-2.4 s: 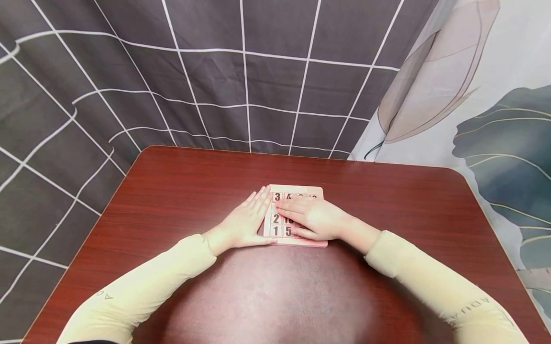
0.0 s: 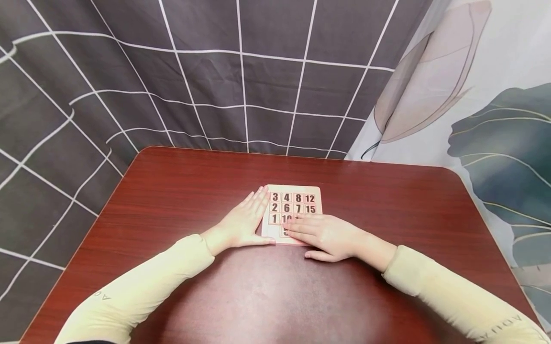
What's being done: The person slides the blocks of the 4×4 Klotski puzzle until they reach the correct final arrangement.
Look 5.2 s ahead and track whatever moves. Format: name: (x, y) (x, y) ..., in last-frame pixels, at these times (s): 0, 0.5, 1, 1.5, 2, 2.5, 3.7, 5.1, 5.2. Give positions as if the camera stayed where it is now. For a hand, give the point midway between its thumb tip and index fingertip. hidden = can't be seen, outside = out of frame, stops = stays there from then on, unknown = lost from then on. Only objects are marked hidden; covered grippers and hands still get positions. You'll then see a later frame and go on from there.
wooden number tile 5: (287, 231) (280, 231) (274, 230) stops
wooden number tile 9: hidden hidden (299, 231) (294, 231) (286, 231) stops
wooden number tile 13: hidden hidden hidden hidden hidden (312, 232) (299, 232) stops
wooden number tile 14: hidden hidden hidden hidden hidden (312, 220) (311, 227) (312, 232) (312, 232)
right hand: (298, 244) (286, 241) (309, 243) (307, 247) (305, 245) (326, 248) (323, 244) (323, 235) (324, 236)

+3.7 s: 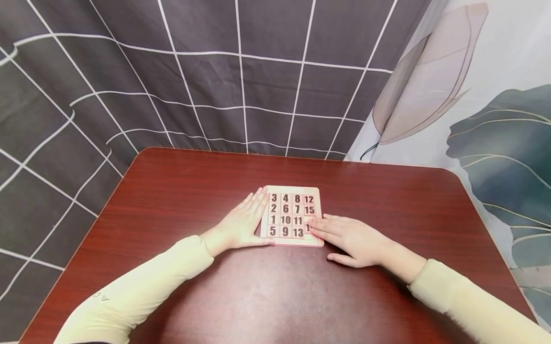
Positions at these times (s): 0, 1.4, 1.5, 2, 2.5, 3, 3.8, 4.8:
wooden number tile 12: (308, 200) (308, 200) (308, 200) (308, 199) (309, 207) stops
right hand: (321, 245) (322, 236) (322, 237) (321, 219) (322, 222) (318, 220) (306, 212) (298, 210)

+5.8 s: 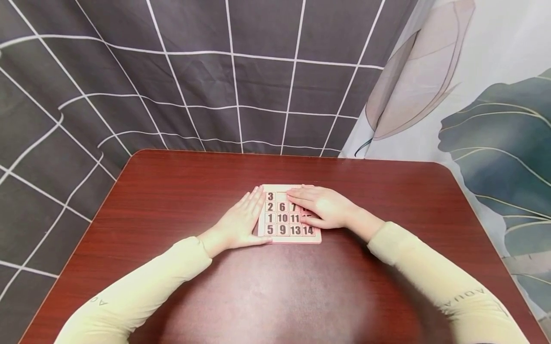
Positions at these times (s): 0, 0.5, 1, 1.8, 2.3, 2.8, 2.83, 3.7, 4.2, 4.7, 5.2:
wooden number tile 3: (270, 197) (270, 197) (271, 197) (281, 197) hidden hidden hidden hidden hidden (282, 197) (282, 197)
right hand: (298, 209) (297, 210) (282, 209) (292, 209) (285, 214) (279, 216) (279, 215) (281, 213) (281, 215) (280, 230) (280, 220)

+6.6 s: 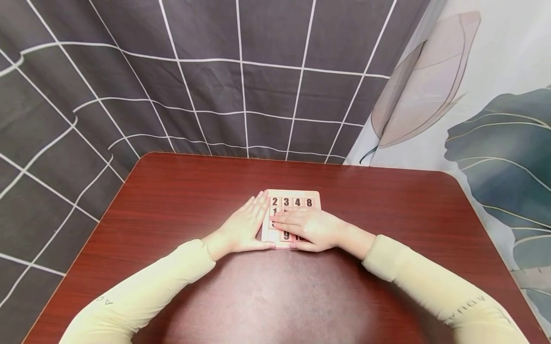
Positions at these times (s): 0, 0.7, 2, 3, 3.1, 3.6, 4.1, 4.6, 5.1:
wooden number tile 9: (287, 236) (286, 235) (274, 235) stops
wooden number tile 13: (299, 238) hidden (298, 236) (287, 236) stops
wooden number tile 14: hidden hidden hidden (311, 237) (311, 237) (299, 237) stops
wooden number tile 15: hidden hidden (310, 224) (310, 224) (310, 224) (310, 224) (311, 226) (312, 237) (312, 237)
right hand: (285, 235) (297, 245) (309, 249) (319, 250) (323, 252) (311, 253) (323, 241) (325, 254) (319, 230)

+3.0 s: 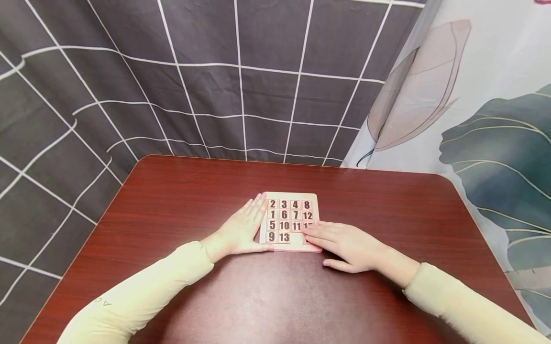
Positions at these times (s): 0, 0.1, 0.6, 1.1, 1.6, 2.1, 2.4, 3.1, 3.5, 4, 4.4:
wooden number tile 8: (307, 204) (307, 204) (307, 204) (307, 204) (307, 204) (307, 204) (307, 204) (308, 206) (308, 214) stops
wooden number tile 12: (307, 216) (307, 216) (307, 216) (307, 216) (307, 216) (307, 216) (308, 225) stops
wooden number tile 14: (308, 239) (308, 239) (297, 239) stops
wooden number tile 15: (308, 226) (308, 226) (308, 226) (308, 228) (309, 239) stops
right hand: (316, 251) (320, 253) (309, 254) (320, 243) (323, 256) (317, 231) (318, 240) (316, 222) (317, 230) (312, 223) (307, 220)

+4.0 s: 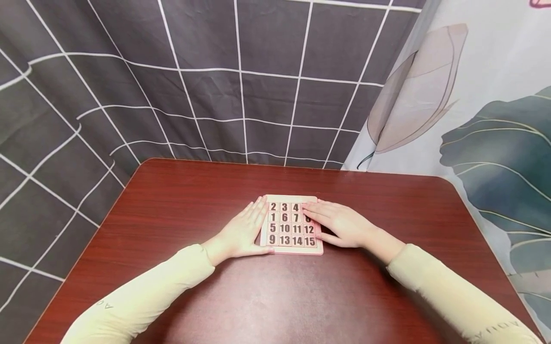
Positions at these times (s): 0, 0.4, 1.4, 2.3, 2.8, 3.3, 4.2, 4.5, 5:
wooden number tile 2: (273, 206) (273, 206) (273, 206) (273, 206) (277, 206) (285, 207) hidden hidden (285, 207)
wooden number tile 3: (284, 207) (284, 207) (285, 207) hidden hidden hidden hidden hidden (295, 207)
wooden number tile 4: (295, 207) (296, 207) hidden hidden hidden hidden hidden hidden (307, 207)
right hand: (312, 225) (307, 223) (295, 219) (290, 218) (287, 219) (293, 221) (282, 219) (282, 221) (284, 240)

